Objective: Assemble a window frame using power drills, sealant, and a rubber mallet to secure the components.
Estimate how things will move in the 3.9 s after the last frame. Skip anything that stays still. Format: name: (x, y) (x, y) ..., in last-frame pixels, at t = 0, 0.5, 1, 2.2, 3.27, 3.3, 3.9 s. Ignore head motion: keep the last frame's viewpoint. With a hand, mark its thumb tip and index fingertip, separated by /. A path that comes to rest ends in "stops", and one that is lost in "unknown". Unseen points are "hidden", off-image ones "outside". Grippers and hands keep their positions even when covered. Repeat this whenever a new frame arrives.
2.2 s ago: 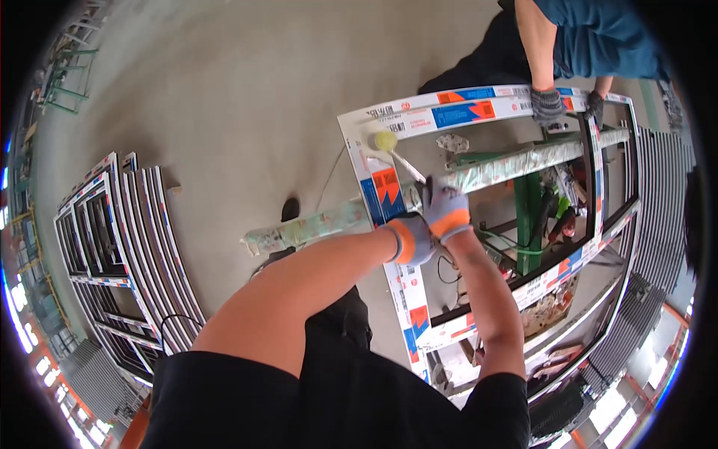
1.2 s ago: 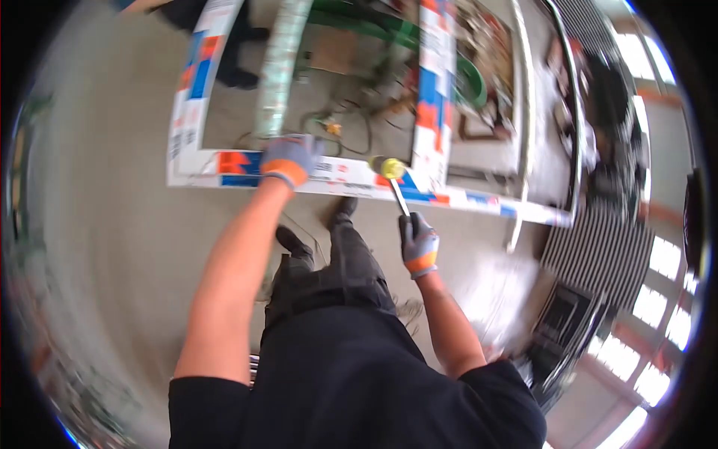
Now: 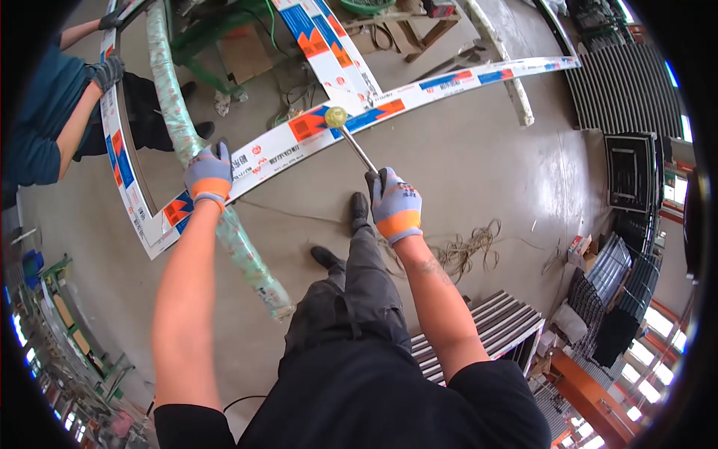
small yellow-headed mallet: (353, 141) (366, 150) (372, 151) (391, 62) (397, 65) stops
window sash frame with printed film: (256, 157) (255, 168) (254, 159) (248, 191) (252, 184) (254, 184) (256, 176)
left hand: (221, 143)/(211, 155) (227, 150)/(218, 161) (221, 144)/(209, 153) (215, 178)/(211, 186) (231, 173)/(221, 175) (231, 173)/(222, 175) (230, 164)/(223, 172)
right hand: (373, 179)/(381, 184) (384, 174)/(391, 176) (385, 181)/(392, 189) (421, 83)/(430, 82) stops

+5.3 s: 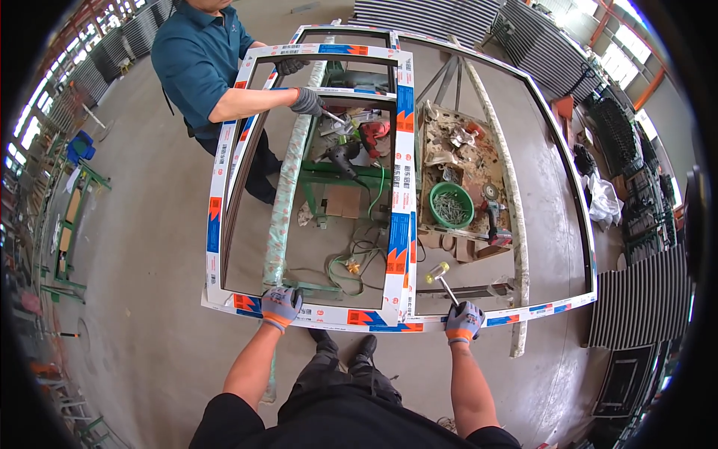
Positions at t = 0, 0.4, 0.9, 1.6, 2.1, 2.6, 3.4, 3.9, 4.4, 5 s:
small yellow-headed mallet: (445, 285) (445, 285) (446, 284) (446, 286) (445, 286) (444, 286) (445, 285) (445, 290) (465, 242) (475, 221)
window sash frame with printed film: (309, 312) (310, 313) (309, 312) (309, 311) (307, 311) (307, 311) (307, 310) (311, 318) (291, 326) (276, 341)
left hand: (299, 296)/(291, 292) (298, 295)/(290, 291) (299, 295)/(291, 291) (298, 293)/(290, 290) (298, 293)/(289, 288) (295, 294)/(287, 290) (298, 293)/(290, 289) (297, 298)/(290, 296) (267, 302)/(262, 295) (254, 320)/(249, 313)
right hand: (456, 306)/(460, 309) (455, 305)/(459, 309) (455, 305)/(459, 309) (455, 305)/(460, 308) (455, 305)/(460, 308) (454, 305)/(459, 308) (455, 305)/(461, 308) (454, 309)/(460, 312) (470, 260)/(474, 266) (473, 195)/(477, 195)

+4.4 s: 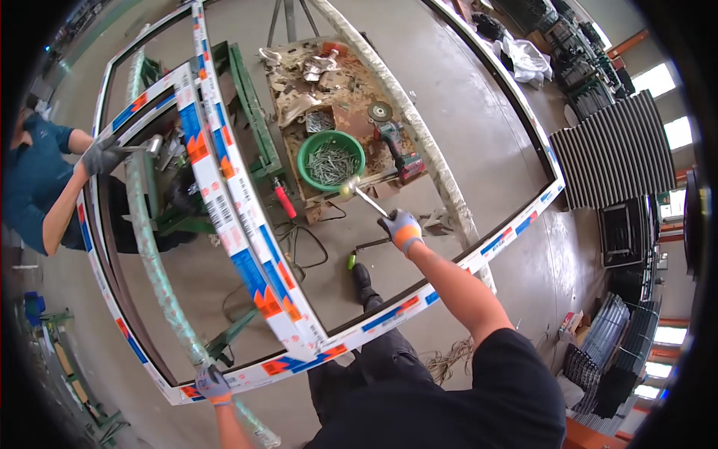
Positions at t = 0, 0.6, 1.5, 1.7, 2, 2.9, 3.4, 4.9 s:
small yellow-headed mallet: (367, 199) (375, 159) stops
large orange rubber mallet: (335, 52) (335, 52) (348, 57) (338, 65) (342, 74) (391, 346) (329, 362) (310, 370)
window sash frame with printed film: (247, 375) (245, 395) (238, 397) (241, 411) (255, 392) (242, 354) stops
left hand: (214, 369)/(207, 365) (216, 390)/(209, 386) (216, 397)/(206, 392) (219, 400)/(209, 396) (222, 385)/(217, 384) (223, 344)/(219, 344) (226, 347)/(223, 350) (235, 341)/(231, 343)
right hand: (382, 220)/(391, 221) (359, 129)/(365, 124) (353, 75)/(359, 78) (346, 81)/(350, 90) (354, 115)/(353, 117) (374, 377)/(373, 372) (344, 384)/(356, 377) (335, 401)/(336, 397)

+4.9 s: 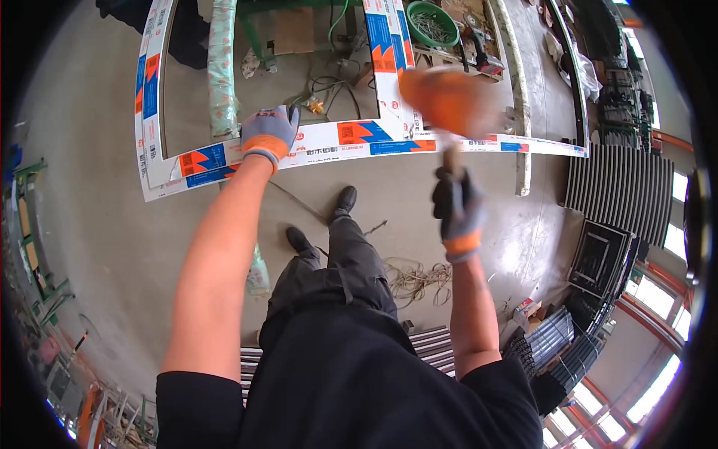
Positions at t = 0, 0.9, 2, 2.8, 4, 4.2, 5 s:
large orange rubber mallet: (449, 114) (400, 122) (164, 166) (303, 7) outside outside hidden
window sash frame with printed film: (289, 140) (283, 145) (293, 146) (290, 153) (280, 169) (285, 168) (285, 173)
left hand: (294, 110)/(279, 119) (300, 116)/(288, 119) (308, 109)/(305, 116) (307, 117)/(296, 127) (299, 148)/(287, 151) stops
right hand: (452, 173)/(441, 178) (400, 173)/(399, 166) (198, 130)/(198, 113) (334, 28)/(345, 34) outside outside outside

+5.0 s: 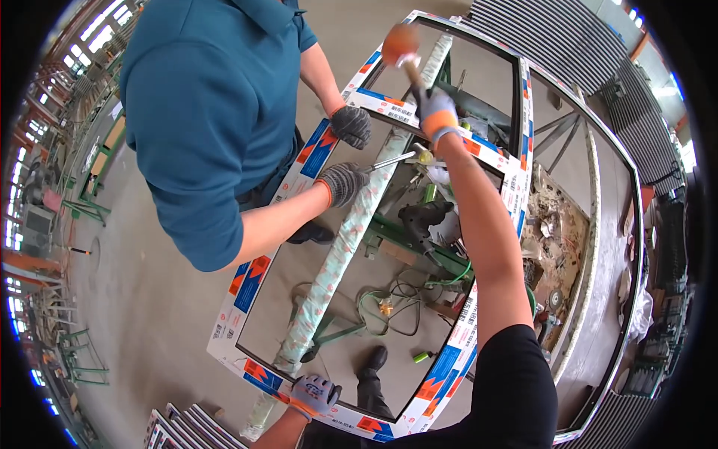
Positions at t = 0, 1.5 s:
large orange rubber mallet: (405, 56) (502, 144)
right hand: (416, 90)/(422, 103) (500, 165)/(499, 175)

